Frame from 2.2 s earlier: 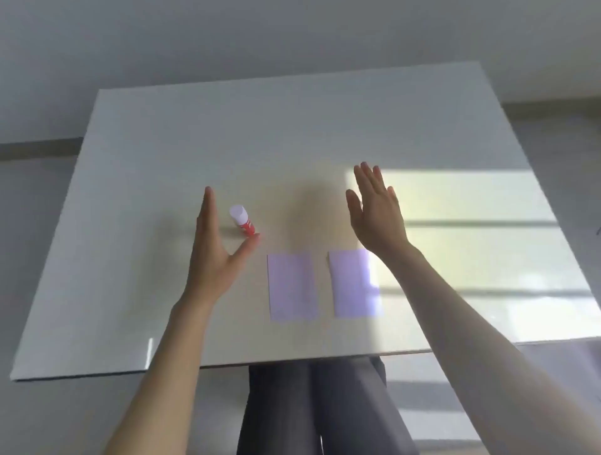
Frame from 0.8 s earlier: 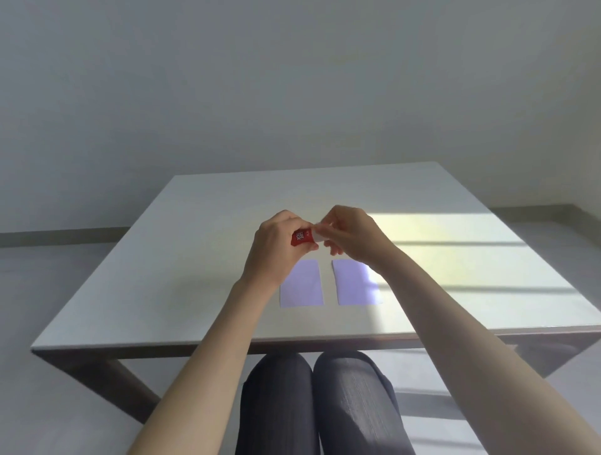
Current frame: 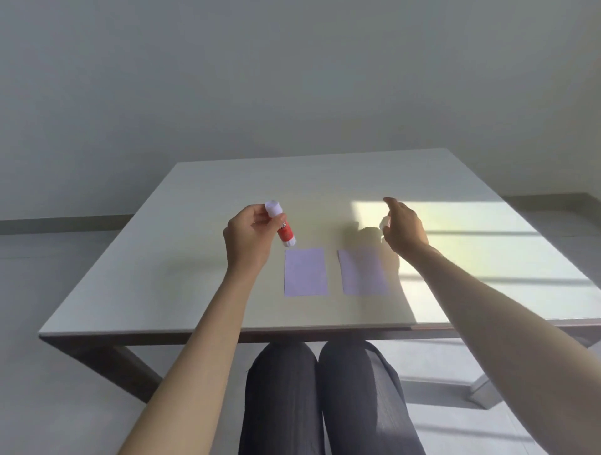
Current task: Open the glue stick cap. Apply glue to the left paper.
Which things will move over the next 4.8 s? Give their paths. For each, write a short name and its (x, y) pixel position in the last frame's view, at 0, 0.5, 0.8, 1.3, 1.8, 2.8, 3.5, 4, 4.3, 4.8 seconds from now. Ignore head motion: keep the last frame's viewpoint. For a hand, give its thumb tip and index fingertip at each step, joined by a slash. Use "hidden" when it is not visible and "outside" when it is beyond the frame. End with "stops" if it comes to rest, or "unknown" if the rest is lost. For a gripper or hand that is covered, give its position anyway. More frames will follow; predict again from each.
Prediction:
red and white glue stick: (282, 225) (299, 214) (300, 213) (313, 213) (305, 217) (350, 212) (307, 264) (321, 246) (319, 260) (338, 244)
left hand: (283, 211)/(281, 215) (287, 203)/(288, 201) (289, 203)/(290, 201) (304, 202)/(303, 195) (294, 206)/(294, 198) (289, 256)/(285, 225) (298, 282)/(288, 240) stops
right hand: (391, 223)/(387, 202) (319, 230)/(318, 216) (323, 216)/(315, 228) (330, 214)/(320, 239) (325, 212)/(318, 246) (351, 208)/(353, 212) (299, 270)/(299, 264) (316, 251)/(315, 246) (313, 265)/(311, 262) (334, 247)/(331, 242)

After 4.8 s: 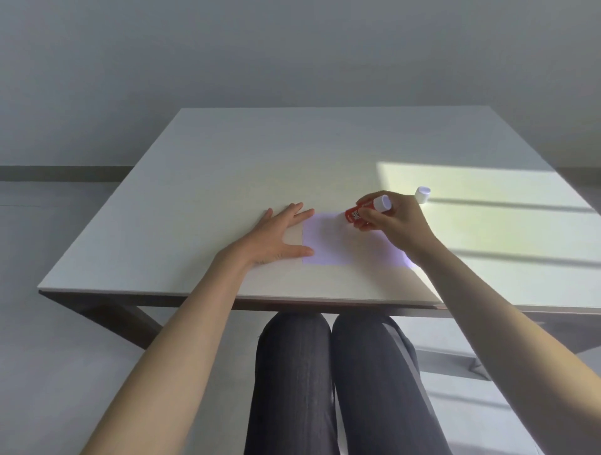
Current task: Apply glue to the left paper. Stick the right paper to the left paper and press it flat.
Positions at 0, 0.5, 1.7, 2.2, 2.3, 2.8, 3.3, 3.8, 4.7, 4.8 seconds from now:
red and white glue stick: (365, 210) (364, 217) (285, 173) (283, 176) stops
purple paper sheet: (325, 238) (325, 238) (325, 238) (326, 237) (325, 240) (351, 199) (393, 220) (391, 234) (391, 238) (388, 239)
left hand: (313, 248)/(307, 204) (313, 249)/(305, 201) (287, 164)/(288, 183) (284, 172)/(284, 179) (287, 180)/(278, 176) (306, 218)/(308, 218) (365, 230)/(355, 217) (366, 241)/(355, 226) (365, 241)/(365, 211) (365, 240)/(370, 211)
right hand: (362, 213)/(358, 208) (359, 222)/(356, 217) (328, 258)/(332, 239) (305, 278)/(320, 256) (297, 292)/(319, 270) (391, 220)/(390, 225) (422, 240)/(418, 244) (417, 253)/(419, 263) (420, 259)/(400, 239) (417, 259)/(395, 239)

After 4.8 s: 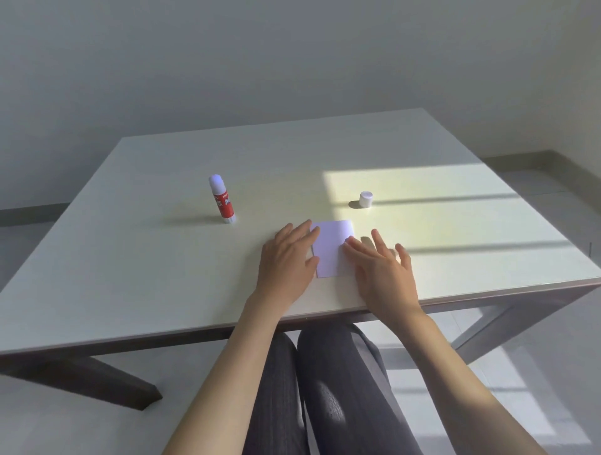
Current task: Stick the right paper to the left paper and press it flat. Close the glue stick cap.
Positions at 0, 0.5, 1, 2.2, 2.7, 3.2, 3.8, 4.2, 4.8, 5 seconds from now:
red and white glue stick: (223, 199) (223, 199) (223, 199) (223, 199) (223, 199) (224, 199) (267, 195) (266, 202) (272, 206) (263, 207)
purple paper sheet: (334, 248) (295, 252) (275, 259) stops
left hand: (314, 251)/(316, 222) (289, 270)/(285, 233) (289, 271)/(283, 233) (289, 273)/(282, 233) (285, 270)/(279, 231) (235, 200)/(234, 206) (277, 194)/(280, 188) (275, 197)/(277, 192) (286, 192)/(277, 204) (288, 192)/(260, 206)
right hand: (366, 263)/(344, 246) (329, 264)/(311, 243) (296, 249)/(299, 219) (299, 262)/(299, 228) (312, 253)/(310, 220) (345, 227)/(348, 244) (284, 217)/(284, 226) (291, 213)/(272, 233) (278, 234)/(295, 235) (265, 247)/(285, 227)

